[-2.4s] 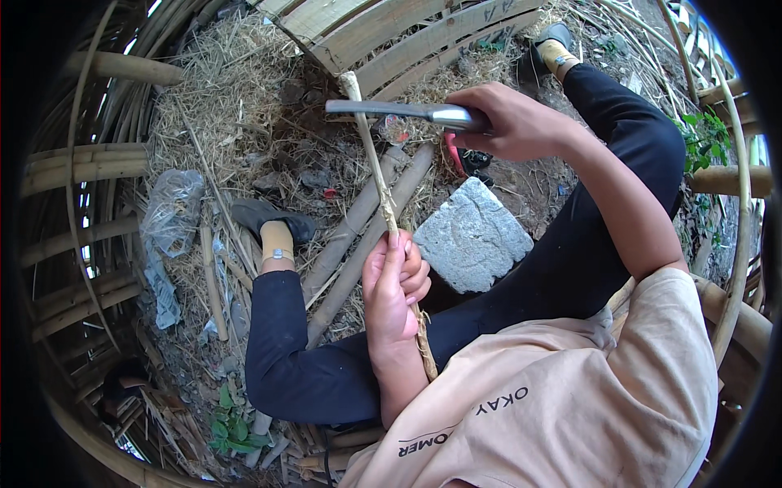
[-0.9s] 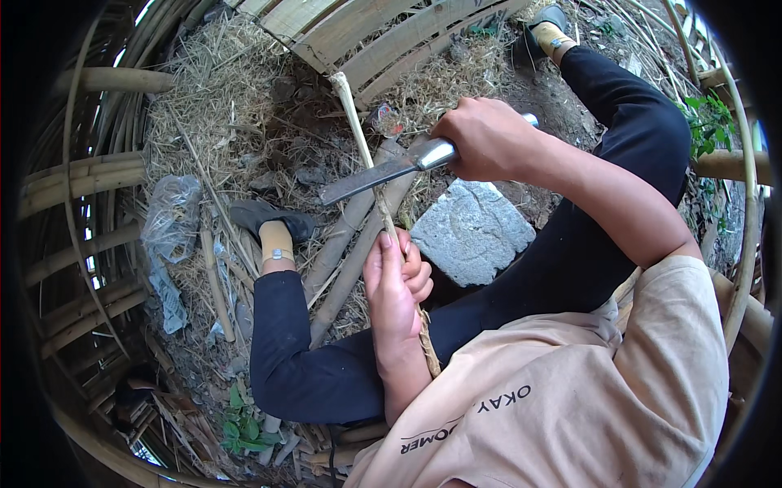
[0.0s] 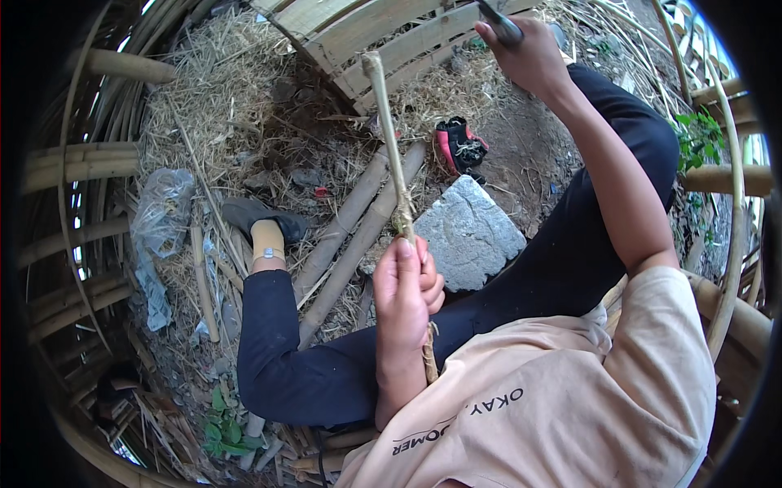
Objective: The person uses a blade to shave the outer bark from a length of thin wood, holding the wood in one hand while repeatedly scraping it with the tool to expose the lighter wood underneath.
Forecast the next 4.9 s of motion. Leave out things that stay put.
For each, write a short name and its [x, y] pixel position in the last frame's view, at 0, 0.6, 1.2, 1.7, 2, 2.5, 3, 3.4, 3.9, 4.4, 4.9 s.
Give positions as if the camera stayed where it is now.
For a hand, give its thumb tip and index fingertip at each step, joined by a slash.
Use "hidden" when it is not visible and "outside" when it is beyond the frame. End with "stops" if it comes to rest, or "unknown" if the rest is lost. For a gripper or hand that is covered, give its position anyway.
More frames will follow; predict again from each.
thin wooden stick: [404, 217] [387, 216] [390, 218] [393, 215] [392, 216] [397, 223] [420, 222] [418, 215] [402, 212] [491, 226] [416, 213]
metal blade with handle: [499, 23] [419, 170] [417, 93] [434, 109] [417, 178] [419, 173] [447, 55] [468, 58] [433, 136] [462, 28] [438, 100]
left hand: [405, 239]/[425, 261] [384, 235]/[408, 250] [397, 243]/[419, 262] [392, 241]/[413, 261] [392, 238]/[412, 254] [397, 243]/[419, 261] [421, 243]/[440, 263] [415, 240]/[435, 258] [405, 235]/[423, 253] [462, 258]/[474, 279] [418, 242]/[436, 259]
right hand: [479, 36]/[488, 38] [456, 164]/[454, 154] [456, 85]/[453, 80] [458, 118]/[451, 112] [459, 166]/[454, 158] [450, 149]/[443, 144] [481, 52]/[478, 40] [478, 73]/[475, 64] [475, 136]/[470, 126] [485, 44]/[487, 41] [475, 107]/[472, 100]

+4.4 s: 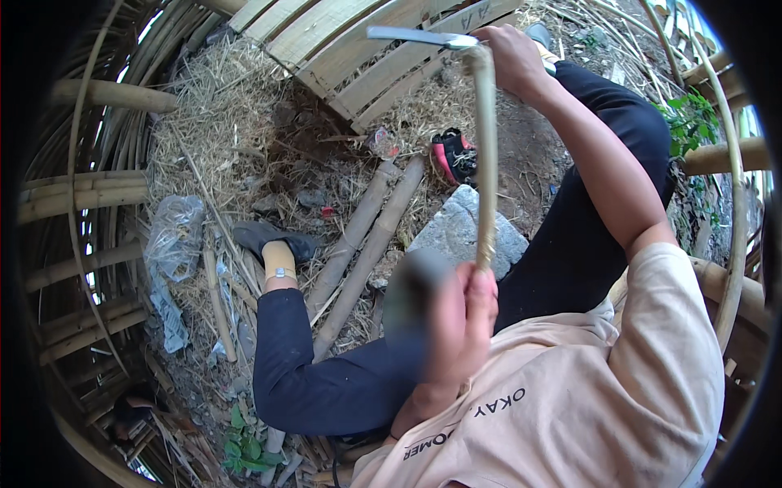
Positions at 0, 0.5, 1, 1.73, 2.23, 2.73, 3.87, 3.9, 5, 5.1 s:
thin wooden stick: [486, 232] [415, 225] [415, 227] [421, 223] [424, 226] [421, 209] [394, 205] [393, 204] [407, 202] [394, 205]
metal blade with handle: [447, 40] [429, 115] [466, 41] [434, 127] [434, 134] [432, 119] [425, 134] [423, 135] [437, 60] [441, 81]
left hand: [460, 265]/[473, 284] [418, 253]/[437, 268] [429, 259]/[446, 275] [424, 245]/[442, 257] [423, 243]/[443, 255] [420, 215]/[437, 222] [388, 207]/[406, 224] [388, 207]/[406, 225] [401, 211]/[421, 229] [392, 210]/[412, 226]
right hand: [471, 54]/[473, 51] [465, 118]/[462, 111] [485, 60]/[488, 58] [472, 129]/[473, 122] [473, 135]/[472, 127] [474, 120]/[472, 113] [461, 137]/[462, 125] [459, 139]/[459, 126] [459, 78]/[454, 72] [457, 97]/[455, 92]

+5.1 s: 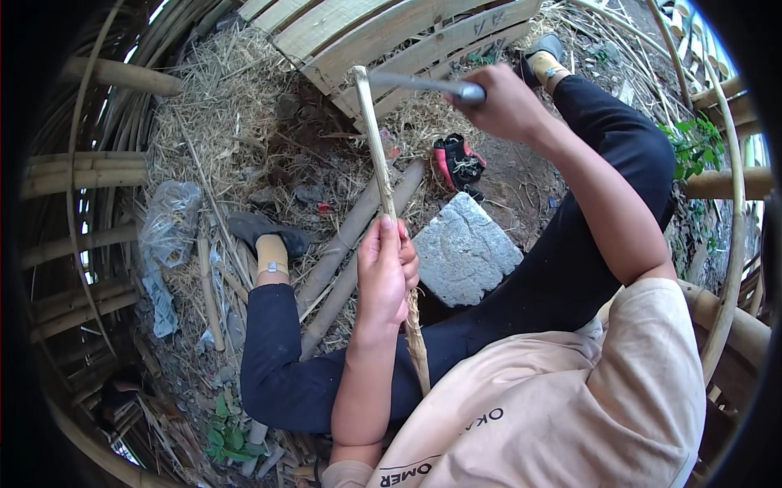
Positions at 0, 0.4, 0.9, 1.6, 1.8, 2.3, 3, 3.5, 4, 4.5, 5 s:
thin wooden stick: [389, 212] [399, 211] [407, 209] [415, 214] [406, 215] [417, 218] [414, 213] [411, 215] [382, 217] [386, 219] [391, 221]
metal blade with handle: [445, 88] [417, 145] [427, 102] [439, 61] [432, 118] [424, 102] [448, 61] [434, 79] [486, 36] [438, 87] [516, 24]
left hand: [386, 217]/[406, 234] [395, 216]/[412, 234] [402, 215]/[419, 233] [409, 225]/[428, 248] [405, 224]/[423, 246] [418, 229]/[433, 249] [410, 226]/[426, 246] [410, 225]/[426, 246] [384, 223]/[400, 241] unknown
right hand: [460, 105]/[459, 100] [447, 146]/[441, 139] [449, 111]/[443, 104] [460, 80]/[451, 66] [464, 112]/[453, 100] [462, 99]/[454, 89] [462, 80]/[466, 72] [465, 95]/[458, 82] [471, 55]/[486, 61] [469, 100]/[466, 89] [499, 39]/[515, 48]

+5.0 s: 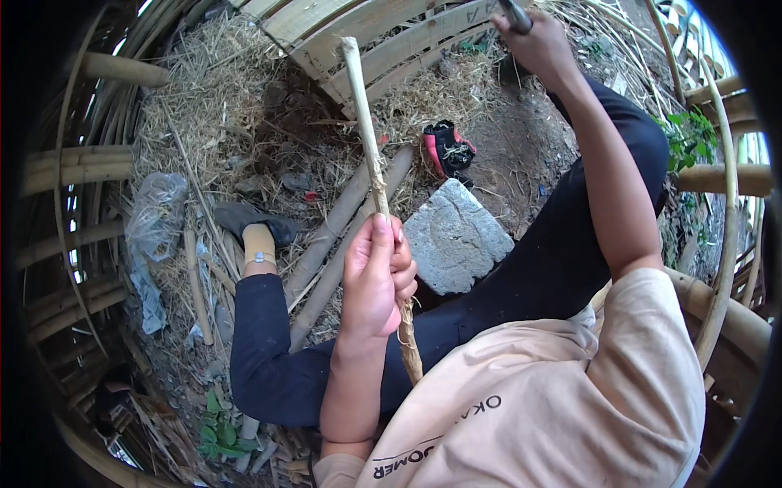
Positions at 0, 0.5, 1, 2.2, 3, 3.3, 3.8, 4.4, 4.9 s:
thin wooden stick: [381, 205] [377, 204] [410, 201] [443, 200] [382, 206] [381, 210] [378, 207] [378, 212] [372, 207]
metal blade with handle: [511, 11] [452, 53] [448, 37] [469, 34] [405, 145] [402, 142] [422, 89] [407, 141] [422, 96]
left hand: [381, 215]/[400, 238] [375, 215]/[393, 232] [411, 231]/[424, 259] [430, 239]/[446, 264] [378, 215]/[397, 234] [382, 219]/[400, 241] [377, 216]/[394, 235] [378, 219]/[396, 242] [377, 216]/[393, 233]
right hand: [492, 25]/[508, 35] [453, 75]/[459, 69] [467, 57]/[471, 52] [473, 49]/[486, 49] [441, 150]/[438, 140] [437, 138]/[432, 129] [444, 99]/[429, 85] [439, 136]/[434, 128] [444, 106]/[432, 97]

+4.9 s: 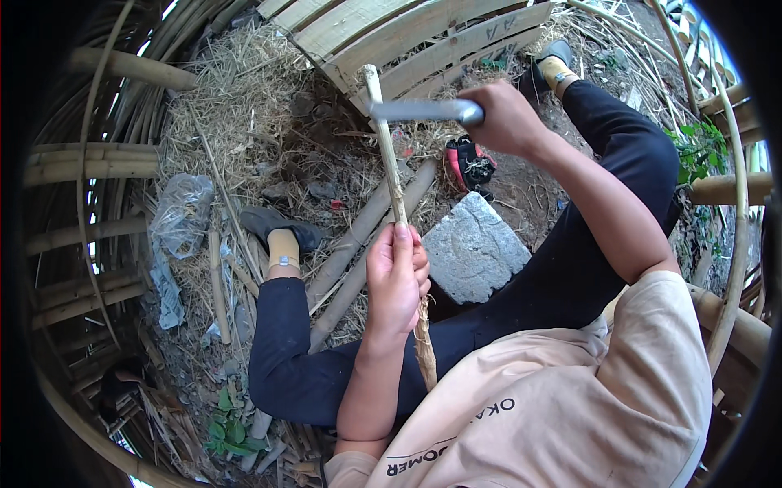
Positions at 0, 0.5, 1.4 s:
metal blade with handle: [447, 111] [430, 131] [429, 154]
left hand: [404, 223]/[419, 240] [419, 231]/[428, 247] [411, 224]/[423, 240]
right hand: [468, 122]/[457, 112] [464, 134]/[462, 130] [461, 161]/[459, 153]

